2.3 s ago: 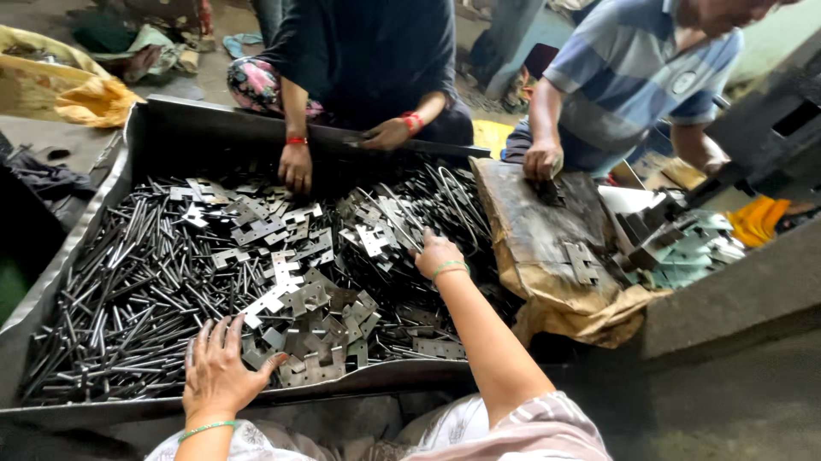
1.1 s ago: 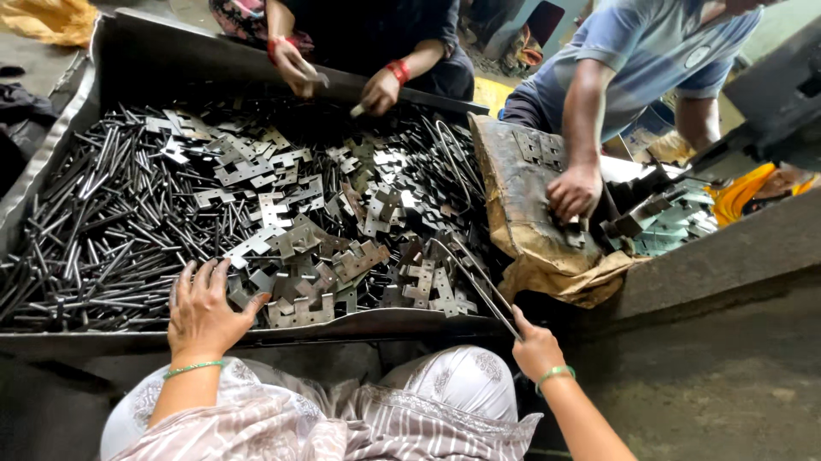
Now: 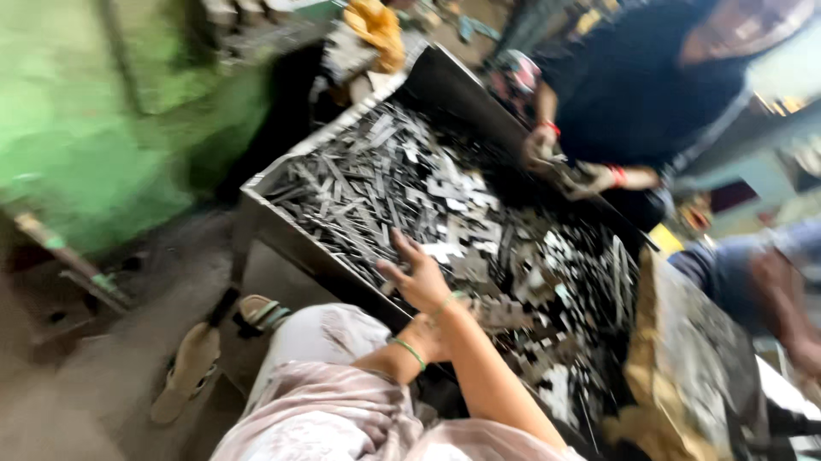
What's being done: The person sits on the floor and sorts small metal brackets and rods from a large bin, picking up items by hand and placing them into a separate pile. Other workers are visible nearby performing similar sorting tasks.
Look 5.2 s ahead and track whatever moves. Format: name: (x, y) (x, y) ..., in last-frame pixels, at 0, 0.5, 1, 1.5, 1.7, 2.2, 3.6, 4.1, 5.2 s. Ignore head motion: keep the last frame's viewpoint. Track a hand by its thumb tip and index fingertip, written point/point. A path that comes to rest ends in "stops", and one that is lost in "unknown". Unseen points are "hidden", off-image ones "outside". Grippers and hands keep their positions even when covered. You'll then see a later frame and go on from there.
notched steel hinge leaf: hidden (486, 312) (480, 325) (473, 281) (443, 265) (445, 275) (528, 320) (702, 406) (692, 401)
notched steel hinge leaf: hidden hidden hidden hidden hidden (516, 306) (532, 337) (707, 413) (707, 406)
left hand: (471, 343)/(479, 313) (461, 333)/(479, 307) (458, 330)/(464, 322) (432, 243)/(440, 252) (411, 243)/(417, 238) (443, 273)/(442, 258) (496, 338)/(490, 285) (423, 312)/(425, 278) (419, 219)/(420, 209)
right hand: (383, 269)/(398, 233) (506, 341)/(506, 310) (547, 350)/(546, 339) (499, 336)/(505, 305) (497, 333)/(502, 304) (504, 335)/(506, 310) (536, 346)/(538, 325) (680, 418)/(707, 397) (535, 379)/(537, 358)

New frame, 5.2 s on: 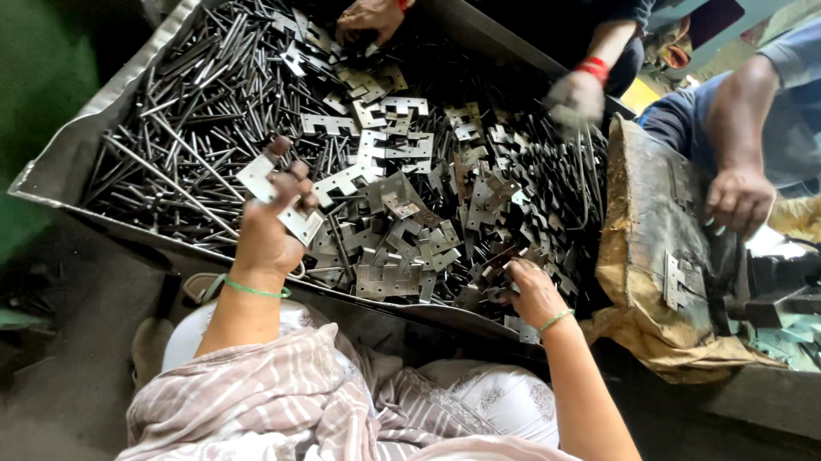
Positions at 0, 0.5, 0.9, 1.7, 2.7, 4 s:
notched steel hinge leaf: (280, 200) (327, 200) (324, 219) (679, 250) (672, 278) hidden
notched steel hinge leaf: hidden (520, 296) (531, 266) (691, 255) (691, 282) hidden
notched steel hinge leaf: hidden hidden hidden hidden (292, 167) (439, 269)
notched steel hinge leaf: hidden hidden hidden hidden (497, 258) (459, 272)
left hand: (300, 167)/(305, 150) (343, 217)/(318, 205) (310, 186)/(326, 186) (407, 278)/(416, 266) (329, 197)/(329, 160) (447, 285)/(456, 264)
right hand: (507, 296)/(506, 274) (511, 303)/(518, 274) (533, 271)/(536, 246) (656, 270)/(669, 258) (499, 267)/(491, 265) (462, 299)/(462, 266)

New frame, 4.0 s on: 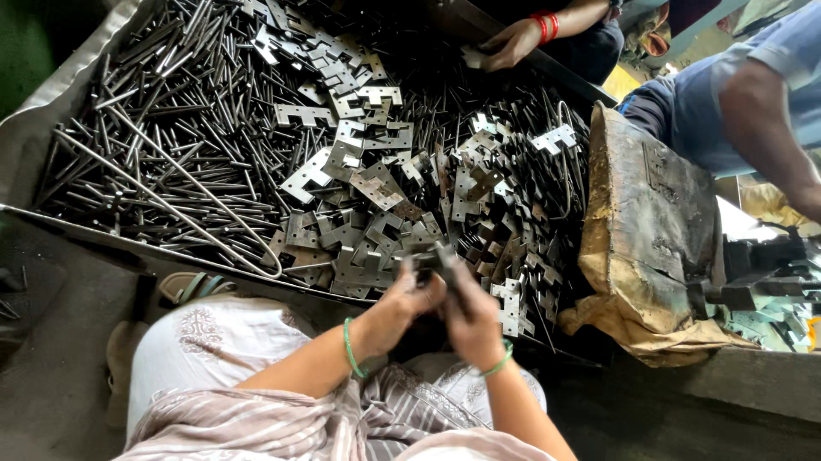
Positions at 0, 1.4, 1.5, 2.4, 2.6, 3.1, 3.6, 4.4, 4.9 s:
notched steel hinge leaf: (423, 266) (653, 262) (653, 262) hidden hidden hidden hidden hidden hidden
notched steel hinge leaf: (444, 269) (673, 267) (673, 267) hidden hidden hidden hidden hidden hidden
notched steel hinge leaf: hidden (236, 175) (259, 172) (375, 252) (413, 276) (653, 268) (659, 276) (659, 276) hidden
notched steel hinge leaf: hidden (500, 269) (491, 262) (506, 275) (427, 277) (668, 270) (676, 280) (676, 280) hidden
notched steel hinge leaf: hidden hidden hidden hidden hidden hidden (387, 237) (376, 249) (369, 257)
notched steel hinge leaf: hidden hidden hidden hidden hidden hidden hidden (525, 281) (481, 260)
left hand: (432, 282)/(441, 259) (272, 184)/(263, 146) (290, 167)/(297, 152) (375, 217)/(383, 214) (406, 251)/(429, 251) (372, 261)/(388, 232) (407, 249)/(404, 232) (302, 256)/(306, 253) (369, 232)/(395, 228)
right hand: (447, 295)/(446, 262) (495, 271)/(499, 259) (502, 269)/(504, 252) (492, 284)/(497, 240) (433, 299)/(443, 252) (647, 269)/(661, 257) (563, 280)/(556, 246) (540, 277)/(545, 273) (469, 276)/(476, 250)

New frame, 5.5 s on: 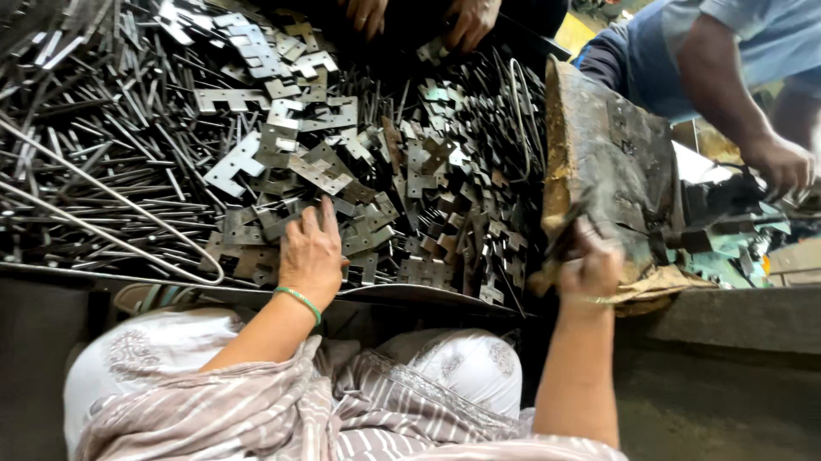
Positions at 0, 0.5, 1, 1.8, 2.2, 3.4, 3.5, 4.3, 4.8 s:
notched steel hinge leaf: (571, 228) (614, 225) (614, 225) hidden hidden hidden hidden hidden hidden
notched steel hinge leaf: (579, 230) (632, 228) (632, 228) hidden hidden hidden hidden hidden hidden
notched steel hinge leaf: hidden (318, 203) (264, 197) (360, 263) (558, 198) (609, 216) (609, 216) (609, 216) hidden
notched steel hinge leaf: hidden hidden (507, 253) (369, 268) (564, 214) (625, 218) (625, 218) (625, 218) hidden
notched steel hinge leaf: hidden hidden hidden hidden hidden (214, 168) (220, 179) (185, 189) (273, 207)
notched steel hinge leaf: hidden hidden hidden hidden hidden (489, 240) (476, 247) (495, 228) (423, 230)
left hand: (342, 259)/(321, 196) (337, 226)/(332, 219) (305, 203)/(296, 191) (356, 242)/(391, 239) (315, 255)/(278, 209) (222, 187)/(200, 183) (217, 194)/(199, 193) (217, 183)/(208, 170) (305, 196)/(318, 198)
right hand: (578, 222)/(583, 208) (528, 235)/(535, 224) (498, 246)/(503, 241) (382, 282)/(376, 235) (558, 221)/(567, 203) (501, 230)/(509, 223) (496, 234)/(505, 227) (513, 232)/(514, 222) (439, 247)/(434, 230)

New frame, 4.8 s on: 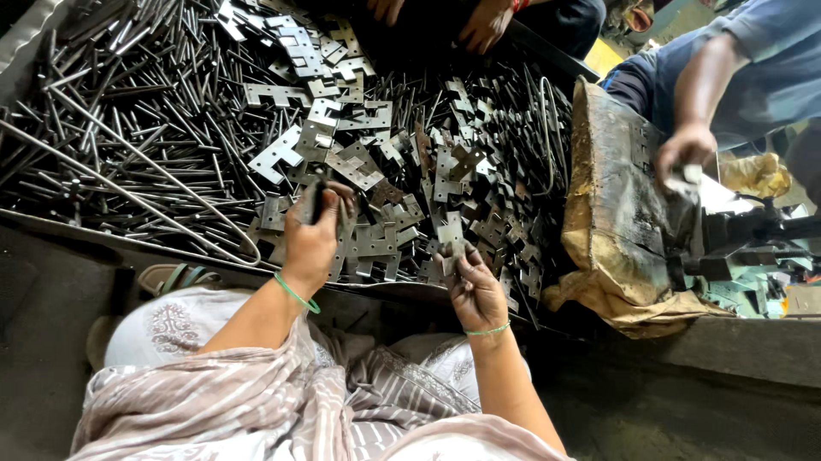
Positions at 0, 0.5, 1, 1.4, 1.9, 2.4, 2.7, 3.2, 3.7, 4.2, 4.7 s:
notched steel hinge leaf: (314, 200) (315, 184) (402, 241) (642, 231) (651, 258) hidden hidden hidden hidden hidden hidden
notched steel hinge leaf: (450, 239) (453, 220) (422, 253) (659, 234) (665, 263) hidden hidden hidden hidden hidden hidden
steel hinge pin: (341, 211) (374, 262) (374, 262) (374, 262) (374, 262) hidden hidden hidden hidden hidden hidden
notched steel hinge leaf: hidden hidden hidden hidden (339, 219) (382, 265) (373, 229) (401, 252) (639, 218) (639, 240) (639, 240)
notched steel hinge leaf: hidden hidden hidden hidden hidden (496, 262) (518, 253) (413, 257) (650, 224) (657, 244) (657, 244)
notched steel hinge leaf: hidden hidden hidden hidden hidden hidden hidden hidden hidden (354, 217) (226, 144)
left hand: (343, 194)/(355, 197) (336, 175)/(339, 167) (412, 247)/(415, 238) (343, 268)/(356, 214) (348, 219)/(345, 210) (364, 264)/(385, 257) (374, 242)/(386, 233) (406, 249)/(416, 240) (365, 255)/(372, 248) (360, 222)/(365, 220) (224, 153)/(215, 157)
right hand: (463, 258)/(458, 241) (459, 234)/(470, 214) (432, 270)/(434, 233) (645, 243)/(665, 232) (562, 241)/(574, 233) (496, 257)/(501, 251) (539, 243)/(534, 238) (418, 285)/(424, 234) (618, 243)/(642, 222) (480, 266)/(495, 259) (476, 279)/(483, 259)

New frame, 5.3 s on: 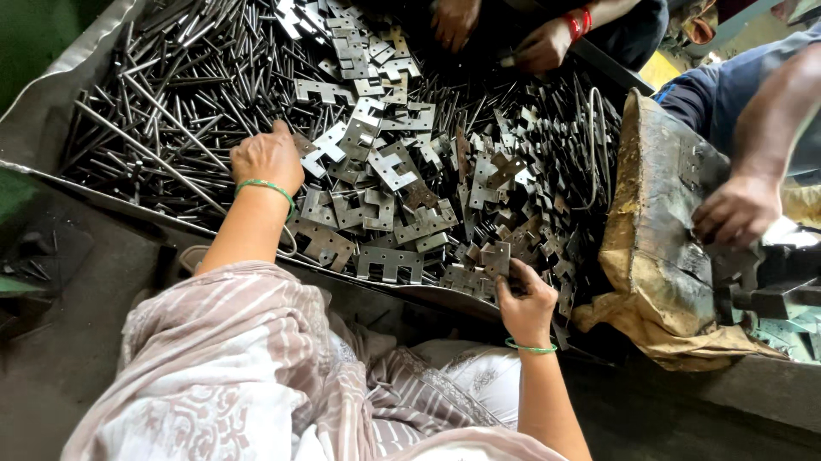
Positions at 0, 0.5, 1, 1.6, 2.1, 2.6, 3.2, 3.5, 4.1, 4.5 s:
notched steel hinge leaf: (298, 145) (278, 137) (386, 233) (676, 244) (673, 267) hidden hidden hidden hidden hidden
notched steel hinge leaf: (496, 262) (517, 270) (479, 255) (688, 251) (696, 275) hidden hidden hidden hidden hidden
steel hinge pin: hidden (276, 128) (405, 238) hidden hidden hidden hidden hidden hidden hidden
notched steel hinge leaf: hidden hidden hidden hidden (376, 209) (299, 162) (301, 187) (319, 168) (388, 248) (433, 229)
notched steel hinge leaf: hidden hidden hidden hidden hidden (485, 191) (540, 254) (524, 246) (493, 240) (467, 227)
left hand: (277, 157)/(274, 143) (315, 150)/(295, 128) (390, 206)/(410, 205) (375, 240)/(379, 222) (378, 209)/(387, 195) (282, 163)/(284, 162) (317, 189)/(308, 186) (344, 180)/(345, 164) (392, 224)/(416, 213) (419, 260)/(419, 217)
right hand: (500, 276)/(509, 260) (522, 276)/(529, 258) (477, 272)/(487, 238) (659, 266)/(678, 248) (491, 217)/(509, 196) (483, 210)/(497, 192) (564, 241)/(573, 235) (552, 229)/(560, 228) (482, 236)/(530, 185) (486, 255)/(491, 222)

